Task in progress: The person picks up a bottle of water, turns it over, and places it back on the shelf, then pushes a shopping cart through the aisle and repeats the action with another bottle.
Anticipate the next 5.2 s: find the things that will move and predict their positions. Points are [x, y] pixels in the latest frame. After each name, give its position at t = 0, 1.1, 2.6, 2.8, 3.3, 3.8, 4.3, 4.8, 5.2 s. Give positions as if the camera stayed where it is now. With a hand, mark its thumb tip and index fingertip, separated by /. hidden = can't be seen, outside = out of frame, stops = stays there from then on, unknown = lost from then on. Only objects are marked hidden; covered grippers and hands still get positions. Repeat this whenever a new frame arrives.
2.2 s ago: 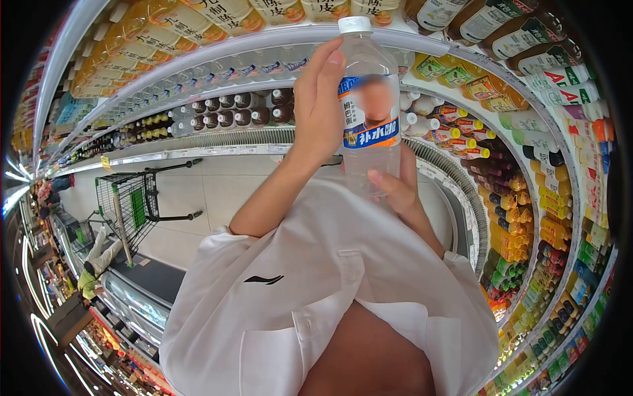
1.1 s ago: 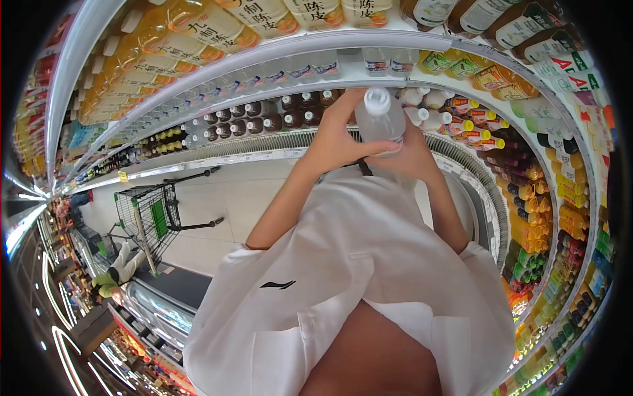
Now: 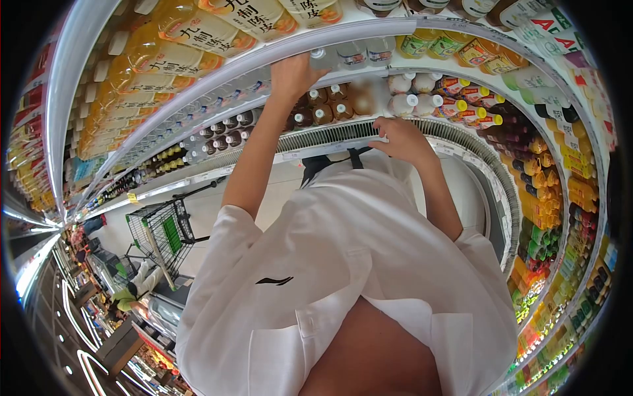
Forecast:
clear water bottle with blue label: [352, 54] [353, 54] [371, 108] [362, 99] [350, 111] [345, 113] stops
left hand: [331, 68]/[312, 39] [362, 60]/[348, 25] [332, 67]/[339, 52] [354, 74]/[333, 50] [289, 63]/[336, 56] [283, 66]/[329, 58] [286, 69]/[331, 60] stops
right hand: [373, 145]/[379, 129] [380, 151]/[386, 137] [381, 152]/[357, 123] [357, 142]/[373, 101] [362, 156]/[348, 124] [357, 159]/[341, 128] [356, 161]/[341, 133] stops

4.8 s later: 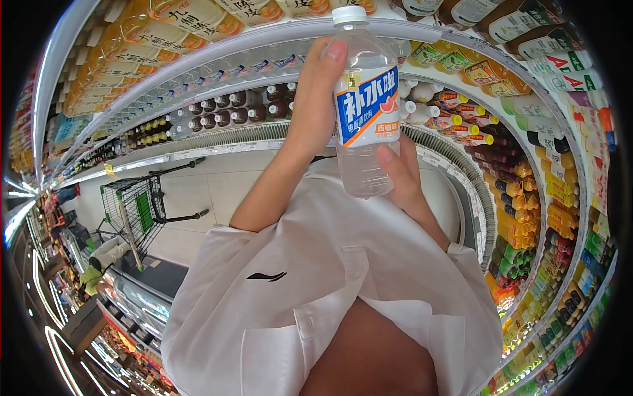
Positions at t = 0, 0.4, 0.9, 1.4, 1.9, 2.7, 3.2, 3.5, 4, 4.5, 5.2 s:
clear water bottle with blue label: [365, 105] [366, 106] [366, 107] [366, 108] [366, 108] [373, 108] [371, 79] [374, 52] [372, 49] [368, 47] [372, 51]
clear water bottle with blue label: [395, 54] [395, 54] [395, 54] [395, 54] [395, 54] [395, 54] [395, 54] [400, 54] [396, 53] [396, 51] [411, 134]
right hand: [375, 150]/[357, 120] [378, 151]/[358, 121] [376, 151]/[358, 123] [376, 152]/[358, 121] [376, 152]/[359, 122] [369, 114]/[378, 84] [379, 92]/[398, 74] [389, 63]/[415, 47] [385, 55]/[409, 43] [382, 61]/[411, 43] [392, 142]/[424, 122]

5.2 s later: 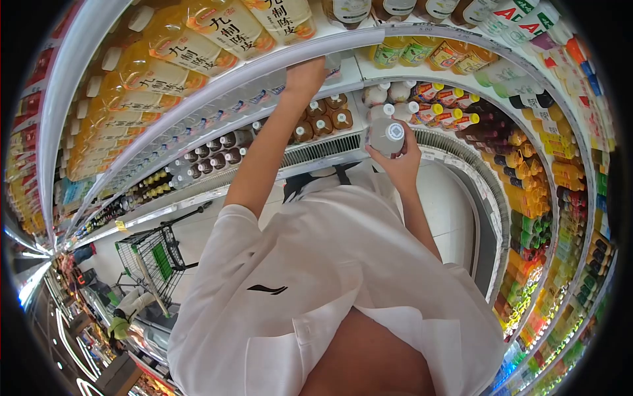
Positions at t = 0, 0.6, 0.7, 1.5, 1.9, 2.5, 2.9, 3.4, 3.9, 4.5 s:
clear water bottle with blue label: [387, 136] [371, 133] [375, 143] [345, 135] [334, 123] [352, 119] [371, 120] [359, 68] [355, 64] [355, 63]
left hand: [328, 71]/[320, 46] [359, 97]/[385, 123] [345, 100]/[391, 128] [289, 74]/[331, 56] [333, 74]/[337, 80] [362, 84]/[350, 83] [365, 135]/[378, 105] [358, 83]/[351, 58] [327, 76]/[313, 62] [325, 71]/[313, 54]
right hand: [369, 149]/[395, 121] [384, 139]/[381, 107] [391, 141]/[383, 100] [404, 181]/[328, 165] [336, 180]/[354, 124] [342, 162]/[359, 117] [356, 134]/[363, 102] [355, 78]/[363, 55] stops

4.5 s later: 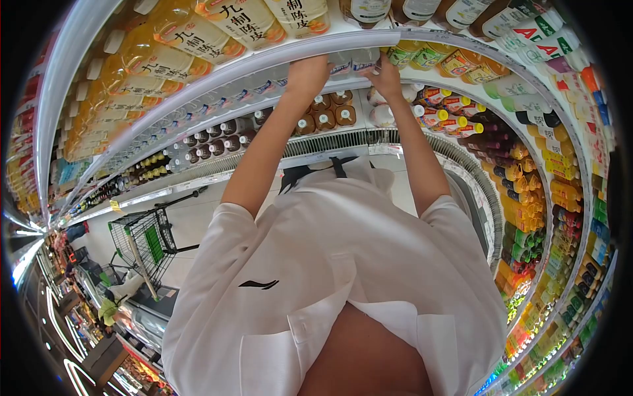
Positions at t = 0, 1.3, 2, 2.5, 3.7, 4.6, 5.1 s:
wire shopping cart with green trim: [143, 243] [143, 243] [143, 243] [143, 243] [142, 240] [127, 243] [121, 246]
left hand: [334, 67]/[323, 49] outside outside [226, 298]/[229, 297] [142, 290]/[145, 292] [123, 282]/[127, 282] [119, 283]/[121, 283]
right hand: [361, 73]/[375, 54] [362, 149]/[368, 150] [249, 233]/[253, 230] [249, 184]/[253, 182] [119, 239]/[123, 230] [103, 240]/[103, 232] [99, 246]/[99, 239]

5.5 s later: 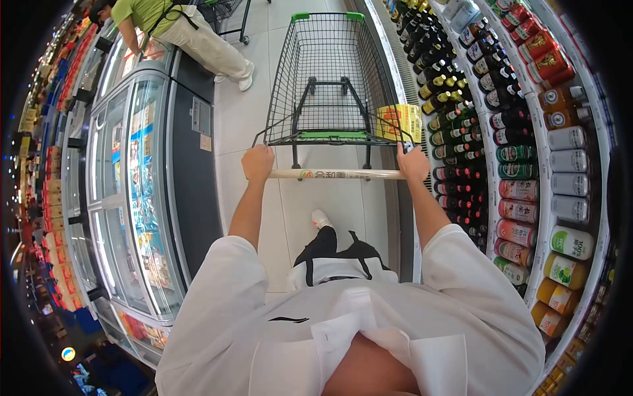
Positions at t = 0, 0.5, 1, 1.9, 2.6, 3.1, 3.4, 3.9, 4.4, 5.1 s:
wire shopping cart with green trim: [328, 89] [322, 44] [324, 10] outside outside outside outside outside outside outside
left hand: [268, 148]/[265, 155] [268, 95]/[265, 103] [276, 51]/[271, 58] outside outside outside outside outside outside outside
right hand: [400, 145]/[417, 154] [393, 86]/[408, 98] [387, 39]/[400, 47] outside outside outside outside outside outside outside

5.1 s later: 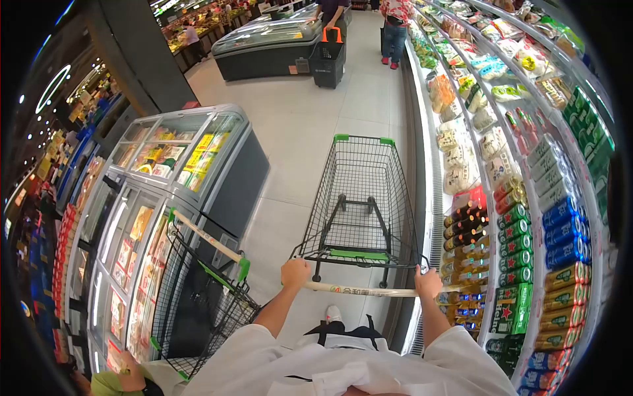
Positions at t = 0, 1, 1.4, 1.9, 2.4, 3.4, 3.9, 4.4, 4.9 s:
wire shopping cart with green trim: [360, 208] [375, 122] [360, 103] [343, 95] [334, 93] [302, 116] [293, 125] [290, 128] [299, 157]
left hand: [304, 262]/[300, 266] [339, 163]/[335, 169] [344, 142]/[341, 147] [345, 126]/[345, 131] [354, 124]/[356, 128] [342, 125]/[345, 128] [336, 121]/[340, 123] [334, 117]/[338, 120] [342, 143]/[347, 144]
right hand: [418, 267]/[430, 274] [422, 152]/[432, 159] [410, 122]/[421, 128] [393, 101]/[404, 103] [374, 85]/[384, 87] [327, 92]/[331, 88] [302, 100]/[303, 96] [291, 106]/[288, 103] [289, 130]/[288, 126]

